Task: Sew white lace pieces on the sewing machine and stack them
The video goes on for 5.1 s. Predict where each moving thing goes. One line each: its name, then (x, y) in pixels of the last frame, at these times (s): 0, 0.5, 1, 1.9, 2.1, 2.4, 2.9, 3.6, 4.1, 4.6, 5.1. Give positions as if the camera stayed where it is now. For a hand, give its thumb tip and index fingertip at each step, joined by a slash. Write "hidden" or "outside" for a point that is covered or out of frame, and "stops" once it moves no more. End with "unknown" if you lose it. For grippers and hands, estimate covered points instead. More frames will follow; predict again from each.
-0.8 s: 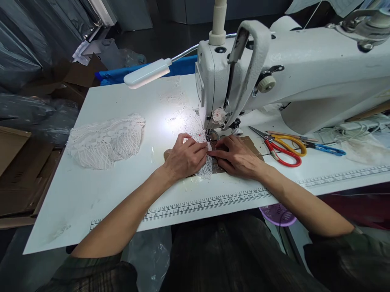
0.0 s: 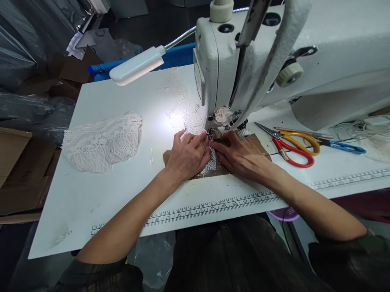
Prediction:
white lace piece: (206, 151) (203, 149) (203, 147) (203, 142) (204, 144) (204, 140) (205, 140) (204, 140) (201, 139) (198, 132) (195, 128)
left hand: (208, 150)/(210, 143) (198, 134)/(198, 126) (206, 157)/(206, 151) (208, 157)/(210, 156) (207, 157)/(207, 157) (211, 159)/(210, 158) (210, 160)/(211, 161) (210, 163)/(212, 164) (212, 169)/(211, 166) (207, 164)/(212, 160) (209, 163)/(212, 152)
right hand: (220, 155)/(209, 144) (223, 153)/(214, 143) (229, 150)/(219, 139) (229, 150)/(224, 149) (224, 158)/(219, 149) (217, 159)/(214, 155) (222, 168)/(210, 167) (225, 153)/(210, 148) (223, 155)/(211, 152) (220, 152)/(209, 146) (222, 153)/(208, 145)

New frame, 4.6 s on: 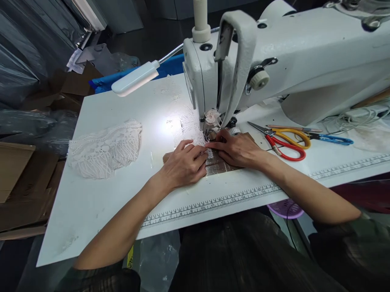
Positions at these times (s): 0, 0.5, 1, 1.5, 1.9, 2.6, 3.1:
white lace piece: (194, 134) (192, 131) (190, 127) (189, 123) (188, 123) hidden hidden
left hand: (205, 163)/(209, 159) (206, 162)/(209, 152) (207, 158)/(207, 145) (207, 157)/(206, 140) (208, 157)/(205, 137) (202, 144)/(192, 141) (195, 144)/(198, 140)
right hand: (216, 151)/(206, 147) (218, 152)/(205, 145) (218, 151)/(206, 144) (221, 134)/(219, 142) (217, 147)/(217, 134) (212, 143)/(213, 133) (215, 145)/(216, 137)

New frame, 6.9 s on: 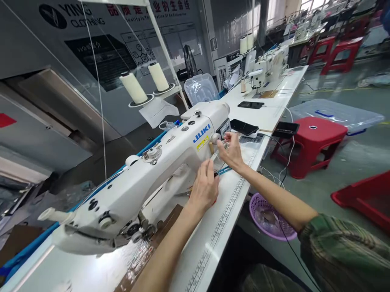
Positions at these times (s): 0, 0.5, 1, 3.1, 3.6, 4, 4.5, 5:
left hand: (214, 178)/(215, 164) (213, 170)/(218, 163) (211, 171)/(217, 163) outside outside outside outside outside
right hand: (219, 140)/(223, 136) (206, 141)/(216, 137) (212, 131)/(215, 133) unknown

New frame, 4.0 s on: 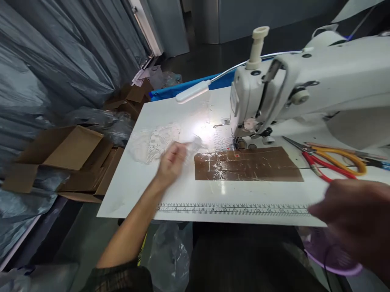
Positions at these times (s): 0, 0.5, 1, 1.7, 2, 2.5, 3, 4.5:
white lace piece: (190, 150) (227, 173) (226, 171) (231, 165) (231, 165) (247, 170) (249, 192) (225, 166)
left hand: (188, 151)/(191, 157) (207, 158)/(204, 156) (212, 161)/(211, 159) (216, 156)/(210, 151) (214, 153)/(210, 146) (247, 185)/(252, 177) (236, 181)/(239, 168) (225, 163)/(218, 147)

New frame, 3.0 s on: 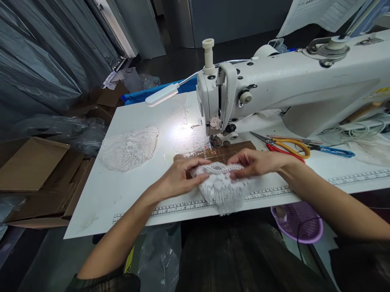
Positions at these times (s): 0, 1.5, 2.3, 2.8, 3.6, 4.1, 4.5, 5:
white lace piece: (222, 185) (202, 164) (201, 163) (201, 164) (199, 165) (207, 166) (208, 164) (208, 163)
left hand: (209, 177)/(213, 165) (201, 161)/(195, 147) (200, 161)/(193, 148) (200, 162)/(192, 148) (192, 154)/(187, 145) (210, 166)/(209, 154) (211, 156)/(212, 147) (210, 157)/(214, 148)
right hand: (228, 180)/(231, 180) (212, 153)/(212, 154) (218, 159)/(209, 154) (220, 161)/(209, 156) (220, 167)/(210, 164) (220, 167)/(210, 164) (221, 162)/(211, 159) (220, 162)/(211, 158)

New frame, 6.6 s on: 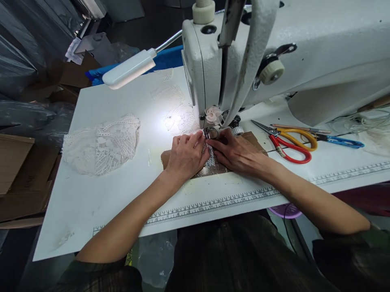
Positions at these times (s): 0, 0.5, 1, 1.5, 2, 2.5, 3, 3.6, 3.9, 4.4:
white lace piece: (207, 156) (195, 145) (200, 145) (203, 146) (201, 149) (202, 144) (203, 149) (199, 142) stops
left hand: (207, 148)/(207, 139) (189, 128)/(189, 124) (206, 164)/(203, 159) (206, 157)/(203, 156) (201, 137)/(199, 138) (204, 159)/(202, 159) (200, 148)/(200, 148) (205, 160)/(204, 160) (205, 161)/(204, 163) (206, 161)/(206, 163)
right hand: (215, 153)/(207, 145) (218, 155)/(207, 145) (225, 147)/(214, 141) (223, 152)/(211, 145) (220, 157)/(206, 152) (221, 156)/(209, 151) (213, 155)/(209, 149) (218, 163)/(208, 160) (221, 150)/(208, 144) (221, 152)/(208, 148)

